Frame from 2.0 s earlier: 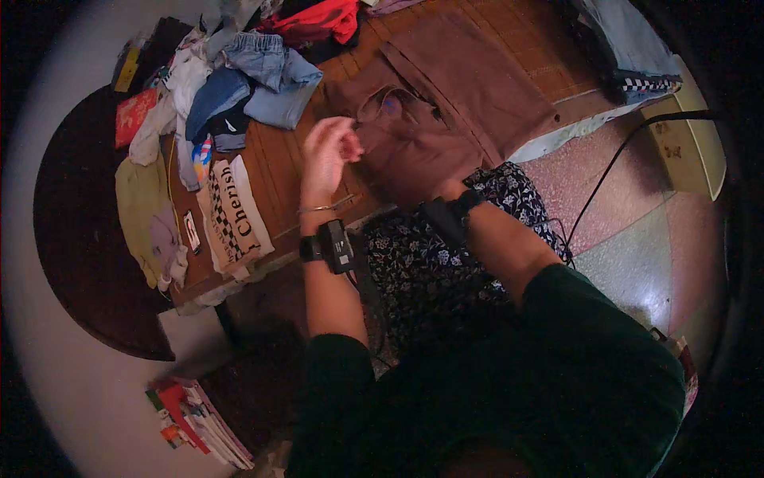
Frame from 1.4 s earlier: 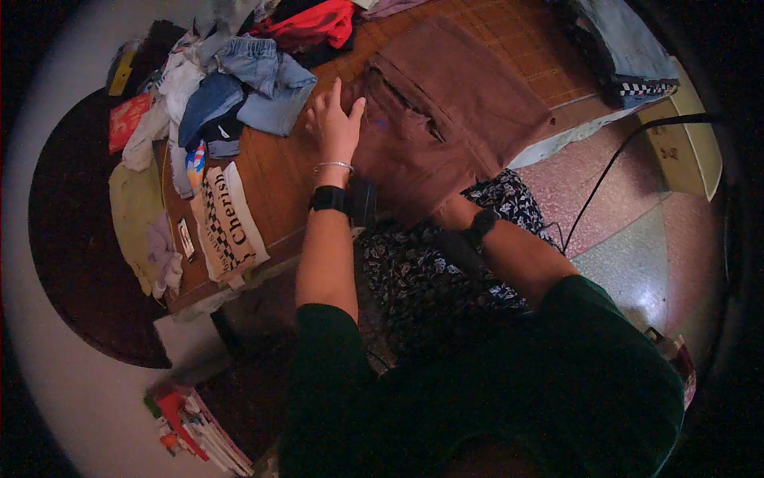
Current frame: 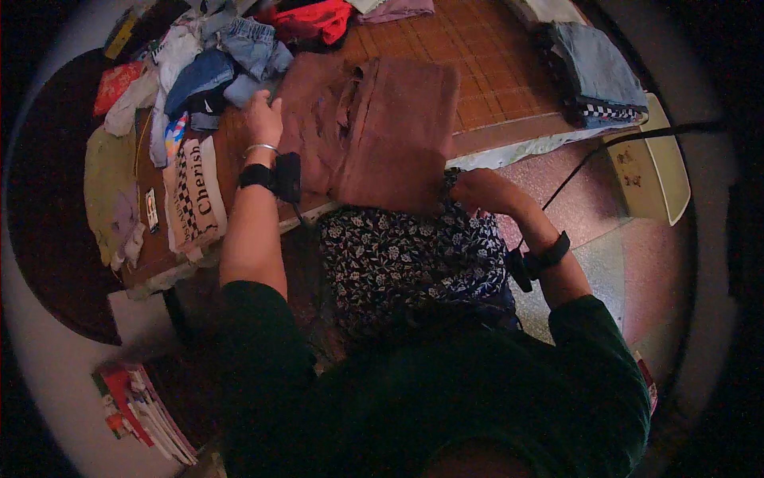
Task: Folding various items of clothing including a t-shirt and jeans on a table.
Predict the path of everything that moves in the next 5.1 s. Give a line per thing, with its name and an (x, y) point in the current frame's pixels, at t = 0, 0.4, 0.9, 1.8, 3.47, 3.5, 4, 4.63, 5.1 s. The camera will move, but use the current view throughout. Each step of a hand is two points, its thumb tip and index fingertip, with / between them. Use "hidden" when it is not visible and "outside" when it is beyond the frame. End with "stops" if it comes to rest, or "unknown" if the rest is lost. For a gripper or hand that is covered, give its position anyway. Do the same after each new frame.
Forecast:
brown t-shirt: (368, 131) (374, 130) (367, 135) (367, 128) (374, 133) (374, 132) (373, 129) (373, 122) (449, 147)
left hand: (284, 95)/(268, 92) (383, 214)/(385, 213) (403, 217)/(409, 218) (419, 209)/(423, 213) (450, 222)/(435, 222) (450, 220)/(434, 216) (443, 221)/(434, 201) (433, 199)/(422, 191) (501, 210)/(490, 198)
right hand: (457, 189)/(464, 193) (464, 71)/(468, 66) (448, 76)/(452, 70) (445, 74)/(455, 80) (478, 80)/(484, 79) (478, 80)/(484, 78) (478, 97)/(463, 81) (479, 95)/(467, 83) (548, 74)/(543, 66)

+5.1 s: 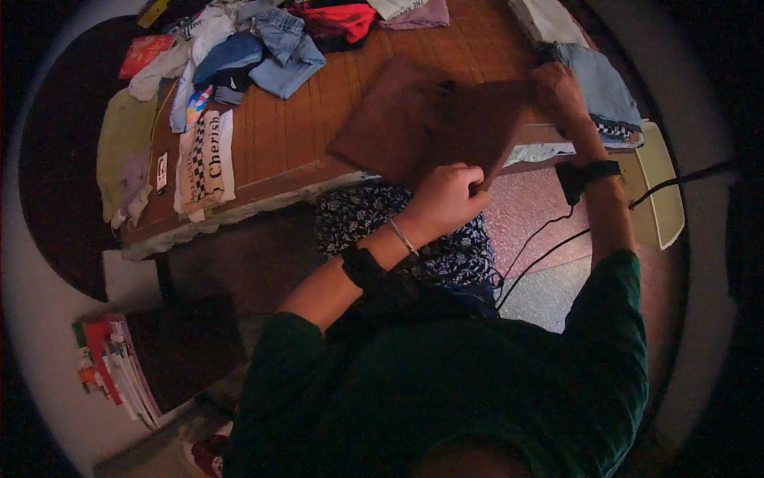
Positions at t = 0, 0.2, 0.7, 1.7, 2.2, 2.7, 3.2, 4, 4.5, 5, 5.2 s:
brown t-shirt: (432, 124) (430, 119) (399, 128) (406, 131) (362, 30) (380, 106) (375, 105) (381, 104) (383, 101) (381, 105) (391, 103)
left hand: (482, 195)/(472, 185) (477, 191)/(467, 184) (339, 149)/(359, 150) (357, 144)/(347, 136) (312, 78)/(308, 65) (319, 150)/(313, 139) (320, 141)/(318, 140) (323, 143)/(324, 147) (321, 127)/(319, 136) (327, 125)/(314, 122) (370, 112)/(354, 93)
right hand: (538, 84)/(534, 76) (533, 72)/(529, 64) (400, 53)/(395, 49) (417, 66)/(414, 59) (451, 26)/(451, 17) (461, 131)/(464, 118) (451, 113)/(453, 110) (447, 110)/(448, 113) (448, 101)/(449, 107) (443, 102)/(453, 108) (435, 80)/(447, 87)

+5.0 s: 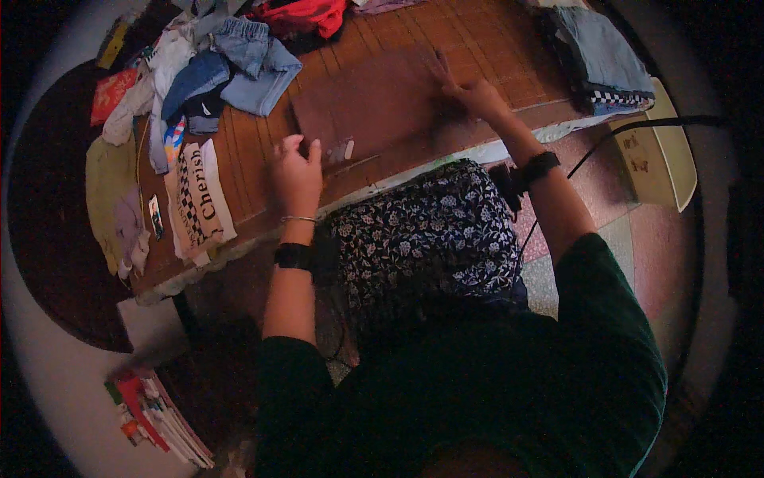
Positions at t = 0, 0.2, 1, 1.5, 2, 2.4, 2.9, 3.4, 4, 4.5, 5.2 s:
brown t-shirt: (376, 105) (386, 99) (378, 106) (378, 106) (378, 106) (378, 106) (378, 106) (374, 107) (407, 110) (413, 140) (615, 32)
left hand: (320, 139)/(304, 137) (366, 115)/(342, 96) (378, 101)/(350, 80) (354, 102)/(329, 85) (317, 123)/(290, 111) (380, 122)/(355, 101) (332, 141)/(303, 131) (321, 153)/(306, 154) (356, 160)/(353, 168) (393, 202)/(399, 206) (252, 280)/(264, 268)
right hand: (445, 90)/(456, 93) (430, 65)/(444, 70) (402, 50)/(407, 36) (394, 79)/(404, 56) (435, 79)/(446, 54) (383, 115)/(383, 88) (431, 109)/(438, 83) (452, 128)/(467, 106) (429, 141)/(410, 145) (420, 128)/(403, 123) (632, 26)/(626, 18)

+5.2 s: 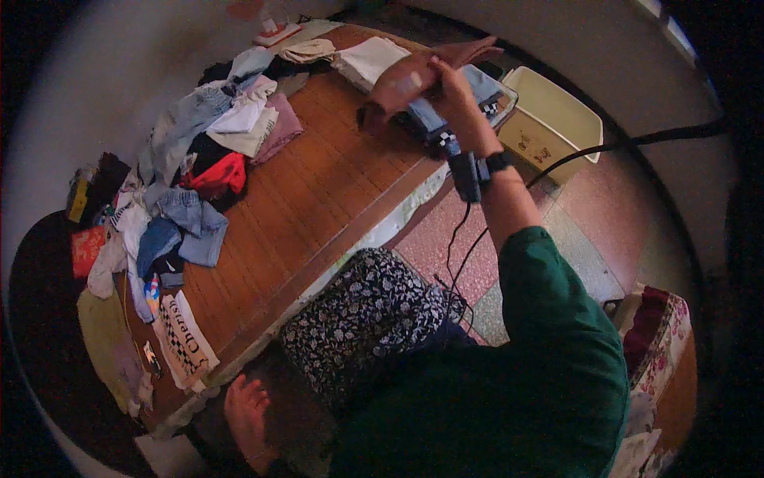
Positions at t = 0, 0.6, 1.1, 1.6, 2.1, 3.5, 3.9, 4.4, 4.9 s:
brown t-shirt: (418, 76) (440, 90) (443, 90) (453, 87) (444, 88) stops
light blue elastic-waist jeans: (195, 225) (195, 225) (195, 225) (195, 225) (195, 225) (195, 225) (197, 223) (226, 237) (259, 177)
left hand: (232, 384)/(241, 377) (250, 381)/(259, 375) (257, 379)/(265, 374) (256, 375)/(266, 370) (258, 375)/(267, 370) (277, 298)/(255, 287) (277, 297)/(255, 286) (268, 290)/(257, 280) (183, 242)/(179, 212)
right hand: (432, 57)/(430, 51) (459, 91)/(455, 88) (461, 93)/(463, 84) (476, 92)/(490, 90) (421, 113)/(432, 89) (240, 213)/(236, 207) (227, 207)/(227, 203) (154, 168)/(162, 166) outside/(155, 9)

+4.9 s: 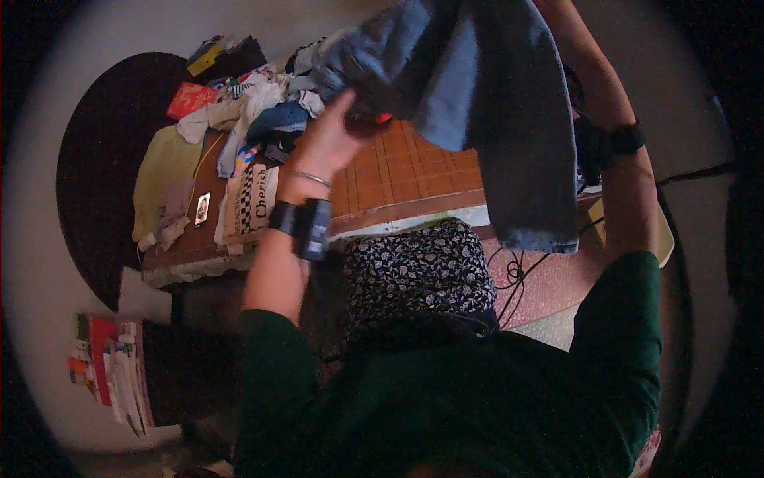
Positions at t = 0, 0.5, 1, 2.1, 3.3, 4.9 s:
light blue elastic-waist jeans: (483, 90) (345, 73) (331, 100) (374, 37) (498, 48) (388, 170)
left hand: (355, 110)/(360, 92) outside outside outside outside (321, 223)/(309, 218)
right hand: outside (475, 16)/(456, 14) outside outside outside (482, 206)/(476, 189)

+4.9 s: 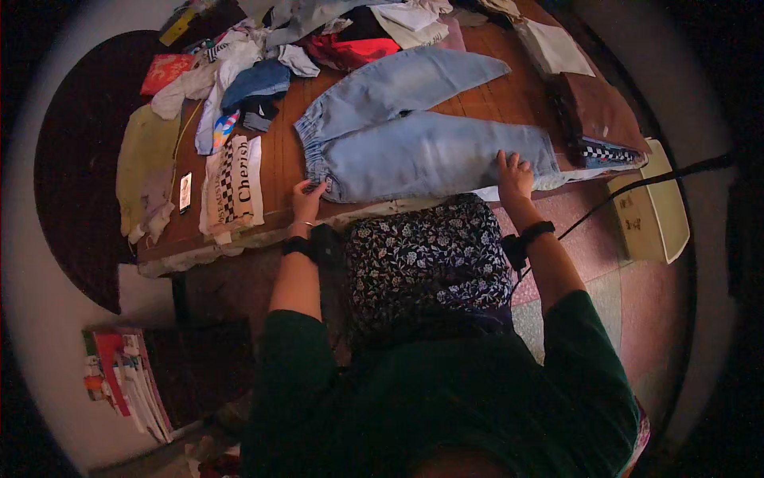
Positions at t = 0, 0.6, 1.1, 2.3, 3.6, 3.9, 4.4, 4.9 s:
light blue elastic-waist jeans: (400, 125) (402, 123) (392, 132) (377, 167) (375, 167) stops
left hand: (323, 186)/(310, 180) (327, 191)/(329, 175) (309, 203)/(309, 194) (349, 170)/(327, 159) (350, 167)/(327, 157) (350, 167)/(327, 155) (334, 192)/(328, 178) (304, 253)/(302, 227)
right hand: (509, 173)/(503, 152) (520, 173)/(511, 153) (523, 176)/(521, 171) (479, 95)/(489, 83) (476, 92)/(474, 72) (471, 140)/(471, 121) (515, 233)/(506, 216) (507, 237)/(498, 216)

